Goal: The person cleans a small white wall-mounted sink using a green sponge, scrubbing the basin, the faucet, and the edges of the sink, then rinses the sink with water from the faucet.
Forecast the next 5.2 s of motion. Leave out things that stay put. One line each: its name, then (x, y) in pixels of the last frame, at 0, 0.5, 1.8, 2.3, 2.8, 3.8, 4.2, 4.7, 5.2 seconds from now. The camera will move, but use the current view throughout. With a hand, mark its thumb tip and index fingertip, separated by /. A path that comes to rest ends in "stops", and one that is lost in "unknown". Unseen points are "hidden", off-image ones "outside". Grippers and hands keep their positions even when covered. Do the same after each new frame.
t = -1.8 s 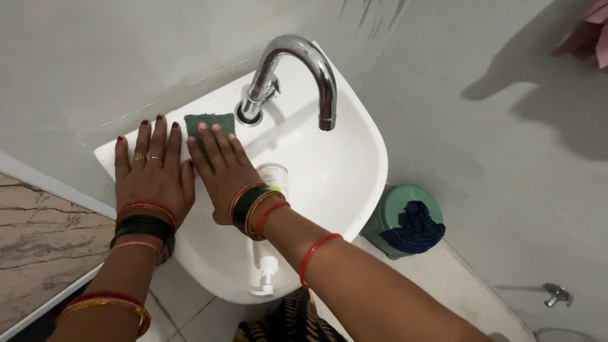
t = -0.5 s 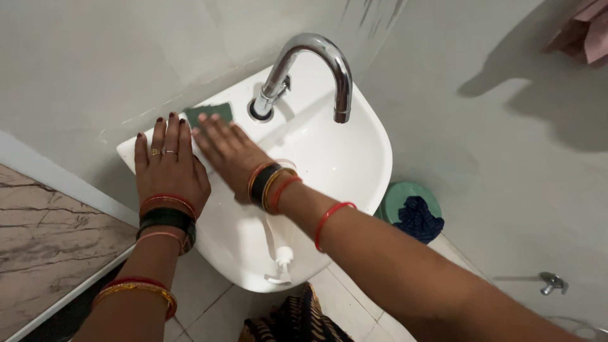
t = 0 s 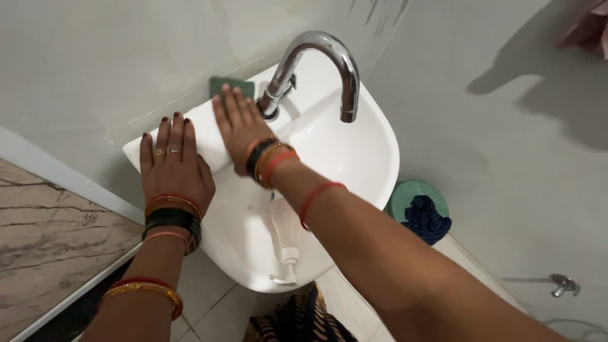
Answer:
green scouring sponge: (232, 91) (226, 93) (195, 172) (250, 221) (307, 210) (245, 196) (225, 176) (275, 196) (337, 189)
pump soap bottle with green and white label: (286, 220) (286, 220) (286, 220) (302, 197) (329, 192) (329, 181) stops
left hand: (196, 159)/(186, 122) (194, 156)/(186, 121) (200, 214)/(174, 163) (232, 244)/(229, 232) (268, 229)/(263, 230) (224, 229)/(216, 198) (227, 212)/(215, 181) (234, 223)/(223, 198) (289, 228)/(276, 217)
right hand: (249, 150)/(215, 92) (237, 169)/(213, 99) (202, 210)/(185, 174) (228, 260)/(232, 222) (303, 263)/(295, 231) (238, 218)/(233, 200) (217, 193)/(202, 195) (265, 227)/(263, 203) (318, 222)/(321, 201)

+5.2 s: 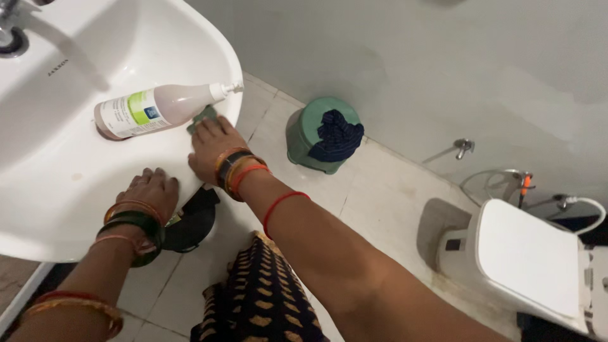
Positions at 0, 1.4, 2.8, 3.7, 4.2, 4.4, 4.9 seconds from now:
green scouring sponge: (203, 122) (186, 152) (166, 157) (45, 209) outside (14, 164) outside
left hand: (170, 180)/(159, 174) (162, 188)/(155, 171) (109, 193)/(105, 189) (8, 172)/(1, 141) outside outside outside
right hand: (190, 163)/(194, 141) (170, 190)/(176, 167) (157, 205)/(161, 195) (43, 233)/(28, 196) (3, 226)/outside (8, 161)/(2, 149) outside

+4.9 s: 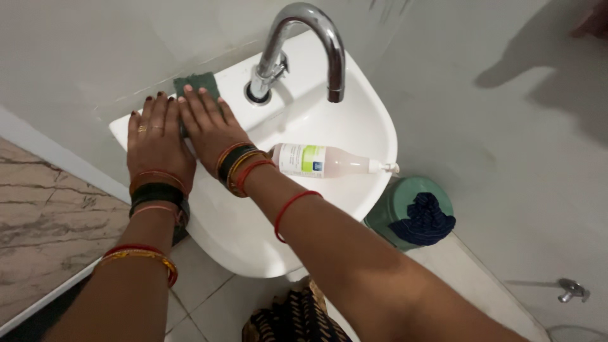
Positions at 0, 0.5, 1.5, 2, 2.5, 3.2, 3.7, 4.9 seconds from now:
green scouring sponge: (197, 91) (196, 88) (213, 92) (206, 76) (197, 89) (211, 105) (204, 108) (196, 78)
left hand: (178, 133)/(175, 100) (174, 132)/(172, 101) (193, 124)/(175, 86) (185, 119)/(169, 81) (187, 126)/(167, 84) (193, 149)/(184, 95) (191, 156)/(178, 95) (193, 165)/(170, 93)
right hand: (194, 137)/(183, 96) (206, 143)/(180, 94) (230, 166)/(202, 110) (214, 145)/(195, 91) (215, 166)/(183, 98) (213, 193)/(199, 117) (212, 196)/(190, 119) (197, 162)/(178, 82)

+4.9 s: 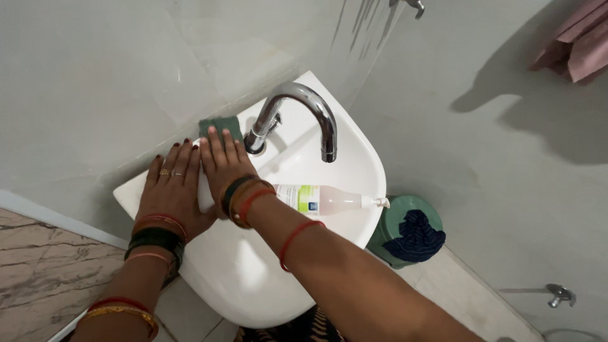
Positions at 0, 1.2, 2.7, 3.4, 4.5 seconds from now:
green scouring sponge: (220, 131) (214, 159) (195, 174) (191, 149) (220, 127)
left hand: (217, 208)/(198, 145) (215, 193)/(187, 146) (199, 202)/(166, 173) (206, 204)/(172, 174) (228, 186)/(180, 147)
right hand: (220, 205)/(205, 136) (236, 231)/(204, 177) (197, 197)/(186, 188) (196, 169)/(184, 162) (227, 147)/(206, 131)

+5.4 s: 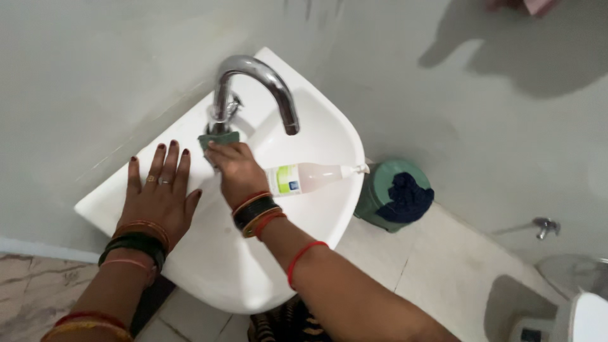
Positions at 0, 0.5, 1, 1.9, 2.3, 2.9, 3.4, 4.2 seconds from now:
green scouring sponge: (219, 143) (229, 125) (218, 98) (189, 74) (230, 68) (238, 84) (299, 142) (293, 191)
pump soap bottle with green and white label: (300, 178) (300, 178) (300, 178) (300, 178) (300, 178) (300, 178) (282, 191) (239, 209)
left hand: (196, 192)/(185, 152) (191, 179)/(183, 133) (217, 185)/(197, 144) (245, 168)/(201, 113) (246, 154)/(191, 108) (259, 151)/(227, 93) (296, 186)/(281, 149) (251, 237)/(249, 221)
right hand: (226, 164)/(207, 152) (224, 143)/(214, 134) (218, 127)/(194, 112) (203, 118)/(172, 87) (236, 111)/(218, 77) (254, 131)/(239, 94) (300, 184)/(290, 159) (285, 221)/(281, 203)

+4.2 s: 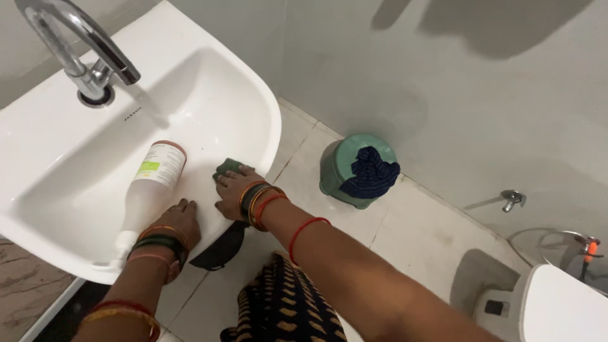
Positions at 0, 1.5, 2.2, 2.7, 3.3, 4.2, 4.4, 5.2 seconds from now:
green scouring sponge: (231, 171) (123, 218) (27, 179) (13, 122) (48, 93) (64, 102) (52, 93) (72, 109)
pump soap bottle with green and white label: (149, 192) (125, 175) (72, 183) stops
left hand: (188, 220)/(191, 203) (101, 216)/(56, 185) (31, 211)/(16, 195) (63, 187)/outside (55, 148)/(15, 112) (58, 154)/(28, 117) (53, 152)/(26, 116) (51, 153)/(24, 116)
right hand: (218, 204)/(219, 184) (121, 225)/(106, 214) (44, 170)/(19, 163) (64, 185)/(14, 139) (96, 153)/(37, 107) (116, 169)/(55, 118) (104, 158)/(40, 107) (128, 181)/(68, 128)

